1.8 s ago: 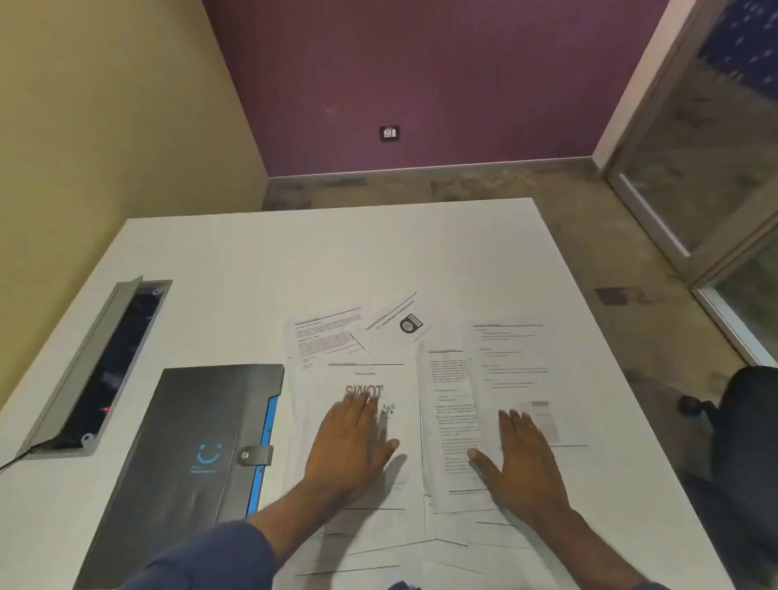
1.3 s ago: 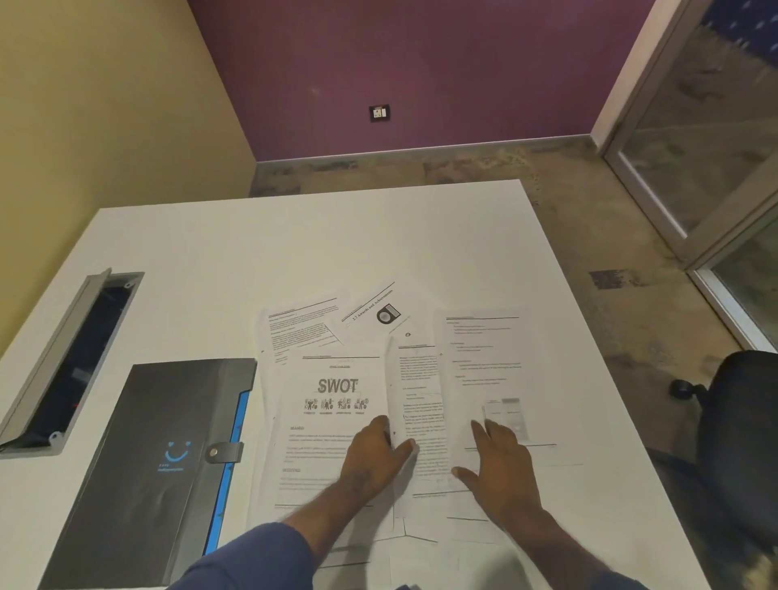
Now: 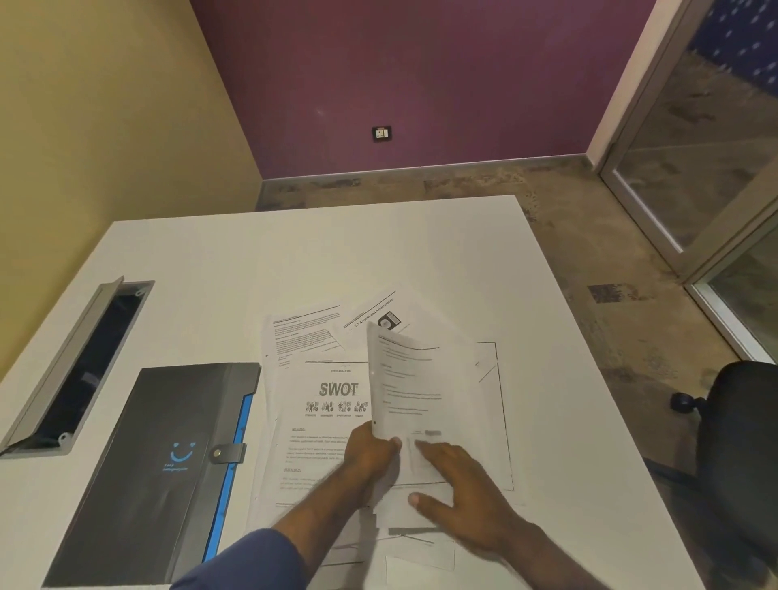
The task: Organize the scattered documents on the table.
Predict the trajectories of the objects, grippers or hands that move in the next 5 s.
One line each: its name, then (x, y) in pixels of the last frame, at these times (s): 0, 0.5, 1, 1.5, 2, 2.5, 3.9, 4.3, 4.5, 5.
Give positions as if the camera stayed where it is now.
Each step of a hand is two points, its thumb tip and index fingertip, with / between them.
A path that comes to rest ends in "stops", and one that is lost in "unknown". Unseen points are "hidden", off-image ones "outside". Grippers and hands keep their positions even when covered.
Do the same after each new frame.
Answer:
paper stack with gray diagram on top page: (423, 414) (413, 388) (400, 380) (431, 398) (469, 392) (401, 408) (389, 354) (412, 367) (410, 363) (382, 350)
cover sheet with round logo: (387, 313) (387, 313) (387, 313) (387, 313) (387, 313) (387, 313) hidden (350, 325) hidden hidden
left hand: (396, 442)/(396, 429) (372, 428)/(367, 395) (367, 400)/(360, 372) (368, 418)/(367, 398) (345, 407)/(336, 391) (316, 422)/(283, 403) (356, 354)/(349, 347) (389, 369)/(379, 360) (380, 362)/(351, 341) (346, 375)/(346, 349)
right hand: (411, 497)/(414, 442) (437, 411)/(441, 381) (438, 401)/(439, 386) (466, 404)/(465, 385) (497, 391)/(502, 374) (428, 412)/(426, 399) (425, 342)/(424, 329) (436, 363)/(447, 354) (441, 362)/(446, 345) (416, 365)/(415, 345)

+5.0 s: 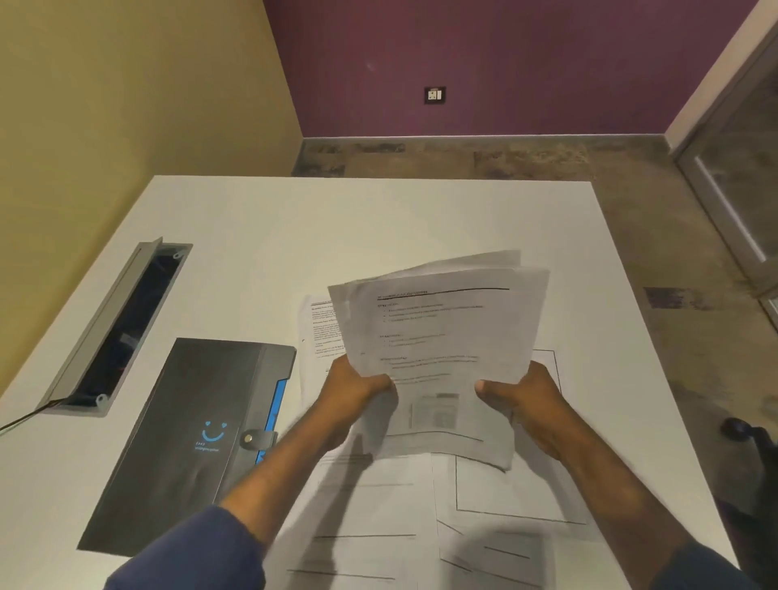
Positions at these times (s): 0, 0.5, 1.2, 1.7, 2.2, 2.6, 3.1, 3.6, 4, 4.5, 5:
paper stack with gray diagram on top page: (438, 362) (440, 433) (409, 403) (379, 452) (364, 467) (376, 440) (486, 443) (571, 410) (559, 424) (530, 433) (510, 434)
bordered chapter title sheet: (517, 474) (517, 474) (517, 474) (517, 474) (517, 474) (517, 474) (517, 474) (509, 454) (481, 413) (430, 449) (410, 459)
left hand: (395, 385)/(397, 356) (390, 429)/(395, 400) (367, 422)/(362, 411) (333, 449)/(327, 449) (319, 469)/(307, 460) (318, 452)/(294, 437) (426, 430)/(434, 427) (458, 430)/(443, 419) (461, 454)/(449, 443) (388, 446)/(377, 435) (370, 442)/(381, 441)
right hand: (475, 384)/(474, 359) (481, 436)/(486, 391) (463, 428)/(454, 421) (415, 457)/(413, 448) (401, 472)/(411, 419) (421, 446)/(417, 421) (522, 452)/(520, 428) (587, 459)/(581, 438) (581, 470)/(573, 446) (559, 469)/(553, 445) (543, 461)/(537, 437)

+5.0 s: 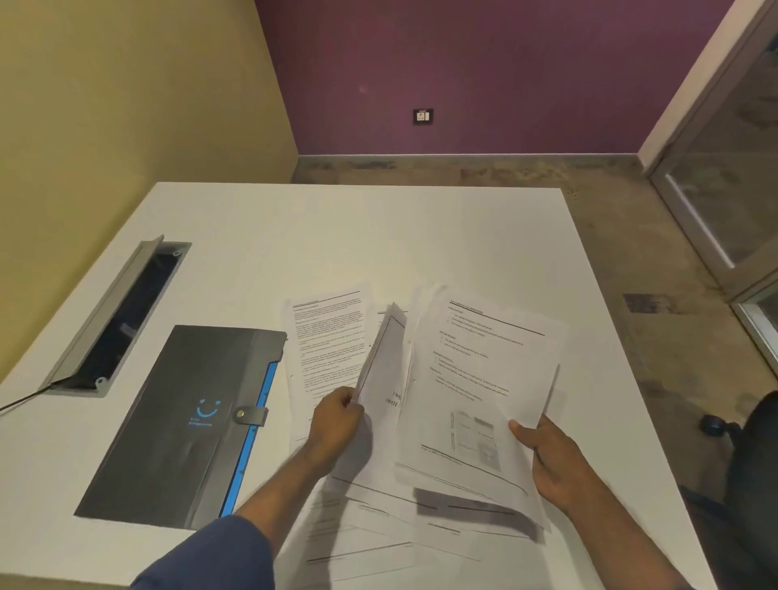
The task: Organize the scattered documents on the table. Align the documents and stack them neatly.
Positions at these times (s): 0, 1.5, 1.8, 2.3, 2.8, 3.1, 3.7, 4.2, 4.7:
paper stack with gray diagram on top page: (480, 399) (411, 377) (419, 372) (382, 354) (373, 334) (402, 363) (401, 335) (411, 357) (419, 364)
left hand: (354, 409)/(364, 407) (367, 378)/(362, 343) (378, 374)/(372, 361) (349, 346)/(340, 341) (332, 342)/(342, 340) (292, 343)/(313, 336) (330, 347)/(330, 336) (359, 398)/(353, 380) (336, 347)/(319, 320)
right hand: (509, 421)/(504, 402) (447, 384)/(453, 355) (451, 379)/(456, 365) (459, 391)/(464, 369) (434, 370)/(438, 345) (457, 372)/(457, 350) (461, 354)/(461, 340) (455, 396)/(453, 394) (459, 395)/(457, 381)

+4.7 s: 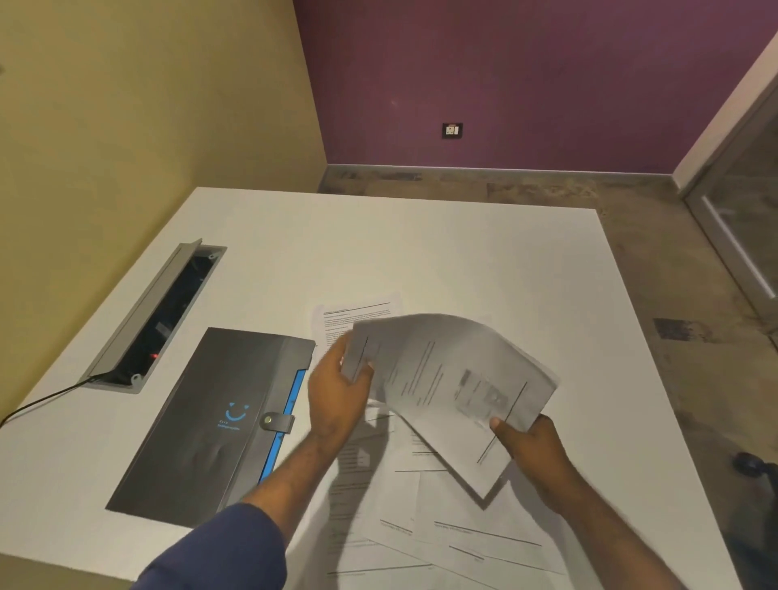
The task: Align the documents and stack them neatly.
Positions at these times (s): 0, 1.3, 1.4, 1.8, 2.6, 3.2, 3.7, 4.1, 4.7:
paper stack with gray diagram on top page: (452, 383) (439, 401) (447, 401) (466, 389) (473, 396) (505, 422) (534, 434) (543, 425) (567, 435)
sheet of dense paragraphs: (343, 321) (343, 321) (343, 321) (343, 321) (343, 321) (379, 367) (369, 372) (374, 365) (370, 328)
text sheet with header rule: (416, 450) (416, 450) (416, 450) (429, 314) hidden hidden hidden hidden hidden
left hand: (369, 361)/(353, 333) (399, 396)/(406, 385) (407, 395)/(414, 386) (422, 387)/(417, 383) (437, 388)/(413, 355) (358, 405)/(332, 401) (321, 409)/(318, 421) (316, 395)/(330, 381) (304, 387)/(303, 370)
right hand: (492, 418)/(490, 404) (478, 408)/(470, 404) (482, 418)/(475, 405) (494, 407)/(493, 408) (503, 417)/(525, 378) (546, 442)/(545, 418) (573, 448)/(576, 423) (581, 445)/(580, 422) (602, 462)/(605, 439)

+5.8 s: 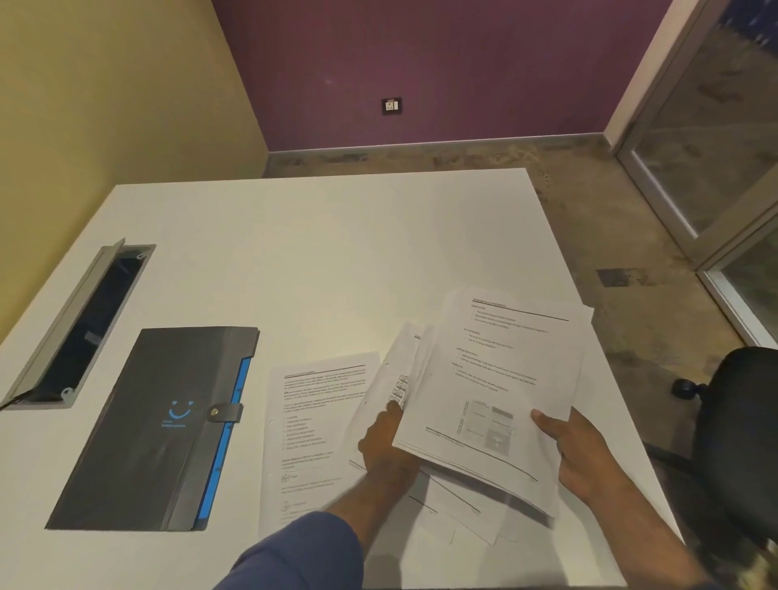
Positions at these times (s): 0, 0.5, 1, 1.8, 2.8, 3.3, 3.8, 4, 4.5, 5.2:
paper stack with gray diagram on top page: (498, 392) (484, 398) (467, 392) (449, 361) (324, 323) (329, 347) (339, 354) (326, 348) (292, 278) (326, 349)
hole-punched text sheets: (456, 493) (388, 380) (359, 382) (340, 346) hidden hidden hidden hidden hidden hidden
left hand: (414, 427)/(405, 421) (353, 422)/(345, 422) (351, 430)/(323, 419) (295, 357)/(303, 352) (277, 322)/(278, 301) (288, 344)/(289, 313) (296, 351)/(287, 329) (279, 336)/(274, 325) (218, 294)/(238, 289) (234, 318)/(242, 305)
right hand: (532, 410)/(533, 393) (519, 410)/(520, 389) (499, 404)/(501, 384) (486, 381)/(485, 360) (381, 338)/(368, 313) (374, 352)/(371, 326) (376, 366)/(376, 354) (379, 364)/(380, 346) (334, 359)/(356, 325) (392, 350)/(391, 324)

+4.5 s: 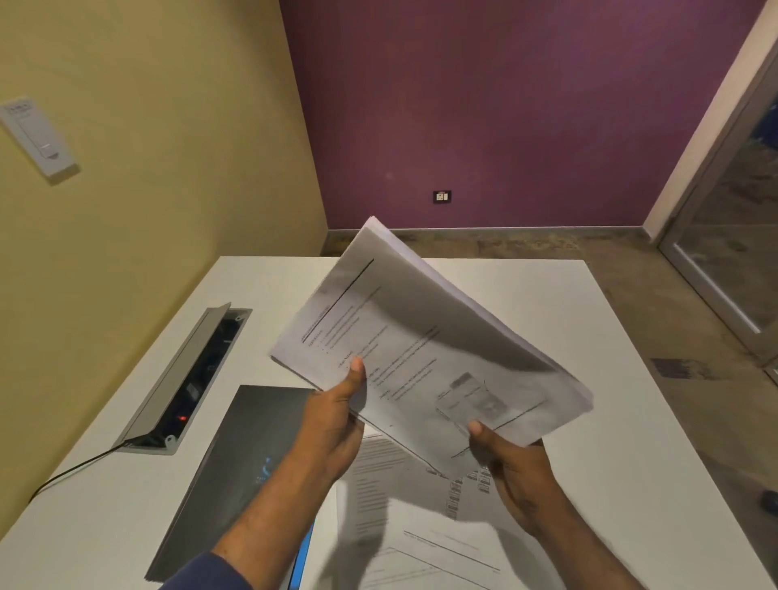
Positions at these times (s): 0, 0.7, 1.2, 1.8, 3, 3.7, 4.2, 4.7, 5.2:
paper stack with gray diagram on top page: (423, 353) (443, 420) (446, 388) (455, 432) (435, 450) (502, 462) (531, 470) (488, 460) (470, 463)
sheet with flowchart: (452, 505) (452, 505) (452, 505) (452, 505) (452, 505) (443, 445) (476, 443) (412, 460) (379, 480)
sheet with bullet list: (371, 511) (371, 511) (371, 511) (371, 511) (371, 511) (371, 511) (371, 511) (392, 438) (346, 473)
left hand: (365, 363)/(368, 358) (365, 384)/(367, 373) (365, 406)/(370, 400) (376, 425)/(381, 413) (397, 462)/(399, 452) (404, 473)/(409, 471) (413, 483)/(412, 473) (370, 502)/(366, 520) (377, 516)/(334, 507)
right hand: (468, 430)/(474, 399) (507, 427)/(500, 401) (504, 430)/(505, 414) (499, 459)/(495, 451) (507, 454)/(494, 451) (549, 488)/(544, 477) (576, 501)/(572, 488) (532, 486)/(525, 471) (513, 492)/(507, 477)

